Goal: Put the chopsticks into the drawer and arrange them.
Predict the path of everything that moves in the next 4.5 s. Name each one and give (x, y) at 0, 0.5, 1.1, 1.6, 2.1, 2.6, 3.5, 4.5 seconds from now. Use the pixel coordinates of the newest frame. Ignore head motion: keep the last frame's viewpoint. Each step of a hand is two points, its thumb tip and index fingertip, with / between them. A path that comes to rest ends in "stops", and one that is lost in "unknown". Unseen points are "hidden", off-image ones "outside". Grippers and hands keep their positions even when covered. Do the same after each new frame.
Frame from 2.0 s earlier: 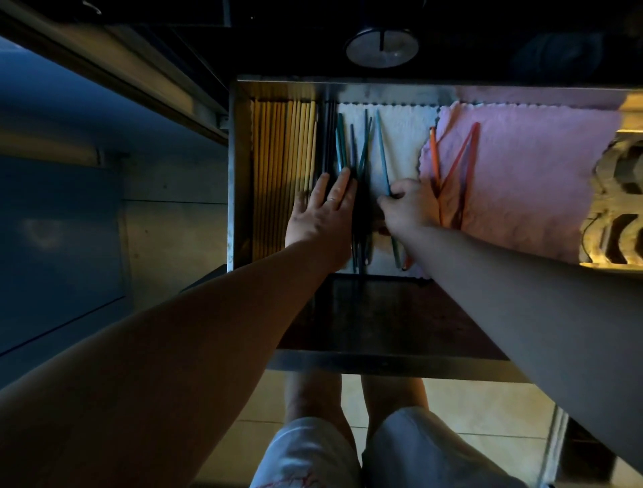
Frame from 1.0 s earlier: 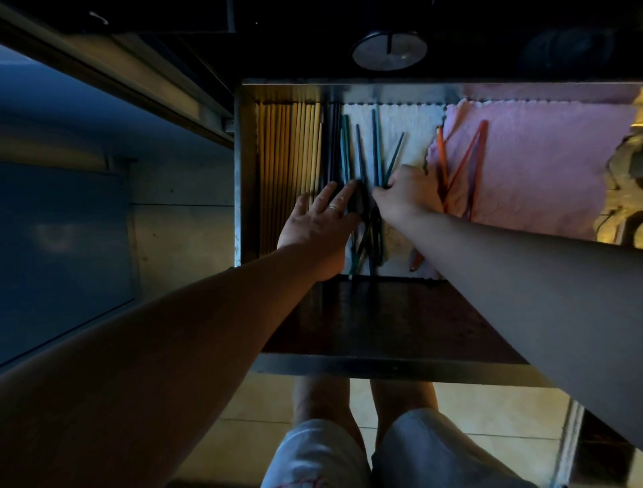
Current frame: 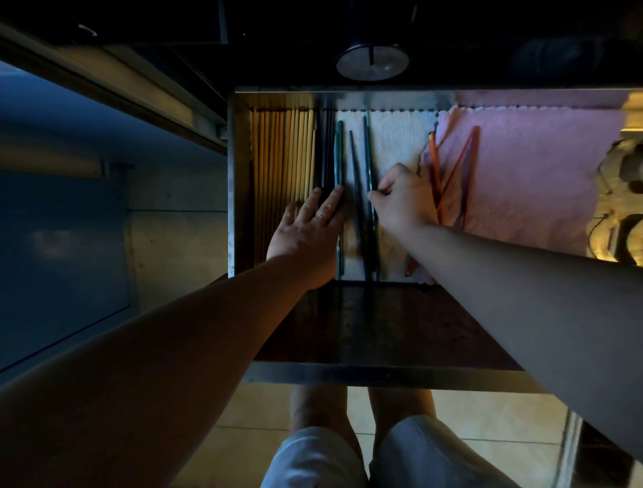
light blue chopstick: (369, 191) (369, 191) (369, 191) (369, 191) (369, 191) (369, 192) (369, 194) (381, 189)
right hand: (372, 188)/(380, 188) (379, 192)/(380, 206) (354, 198)/(360, 204) (360, 196)/(360, 200) (357, 194)/(361, 194) (368, 194)/(375, 189) (367, 202)/(368, 198) (378, 192)/(382, 192)

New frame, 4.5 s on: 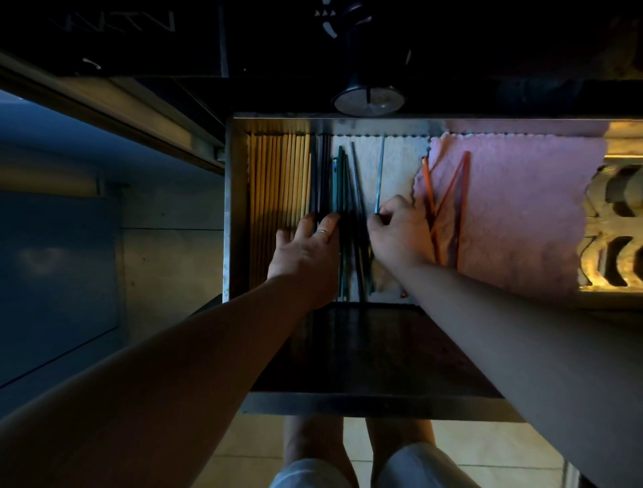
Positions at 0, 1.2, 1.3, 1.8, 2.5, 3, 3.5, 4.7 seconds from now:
red chopstick: (435, 221) (435, 221) (435, 221) (435, 221) (435, 221) (435, 221) (435, 221) (395, 226)
red chopstick: (461, 217) (461, 217) (461, 217) (461, 217) (461, 217) (461, 217) (461, 217) (434, 222)
light blue chopstick: (377, 211) (366, 214) (364, 213) (344, 220) (333, 223) stops
left hand: (328, 265)/(341, 214) (333, 266)/(353, 212) (328, 269)/(353, 216) (321, 259)/(338, 213) (326, 267)/(342, 214) (327, 263)/(346, 216) (328, 263)/(346, 212) (390, 248)/(384, 250)
right hand: (373, 214)/(378, 214) (360, 215)/(367, 216) (358, 214)/(364, 217) (338, 221)/(343, 229) (364, 220)/(363, 212) (366, 225)/(356, 219) (376, 231)/(363, 232) (429, 246)/(436, 244)

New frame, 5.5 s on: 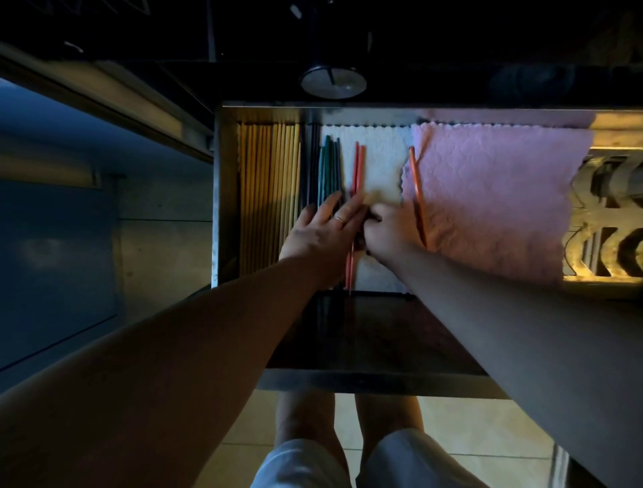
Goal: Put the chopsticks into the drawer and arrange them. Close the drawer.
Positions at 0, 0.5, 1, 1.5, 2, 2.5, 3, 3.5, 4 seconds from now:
metal drawer: (424, 241) (424, 241) (424, 241) (424, 241) (424, 241) (424, 241) (424, 241) (505, 229) (501, 199)
orange chopstick: (420, 208) (420, 208) (422, 210) (382, 219) (350, 219) (363, 220) stops
right hand: (365, 222)/(354, 218) (382, 215)/(370, 213) (419, 209)/(450, 193) (381, 212)/(381, 215) (362, 216)/(351, 219) (386, 236)/(378, 233) (506, 375)/(481, 351) (636, 416)/(595, 401) outside/(638, 342)

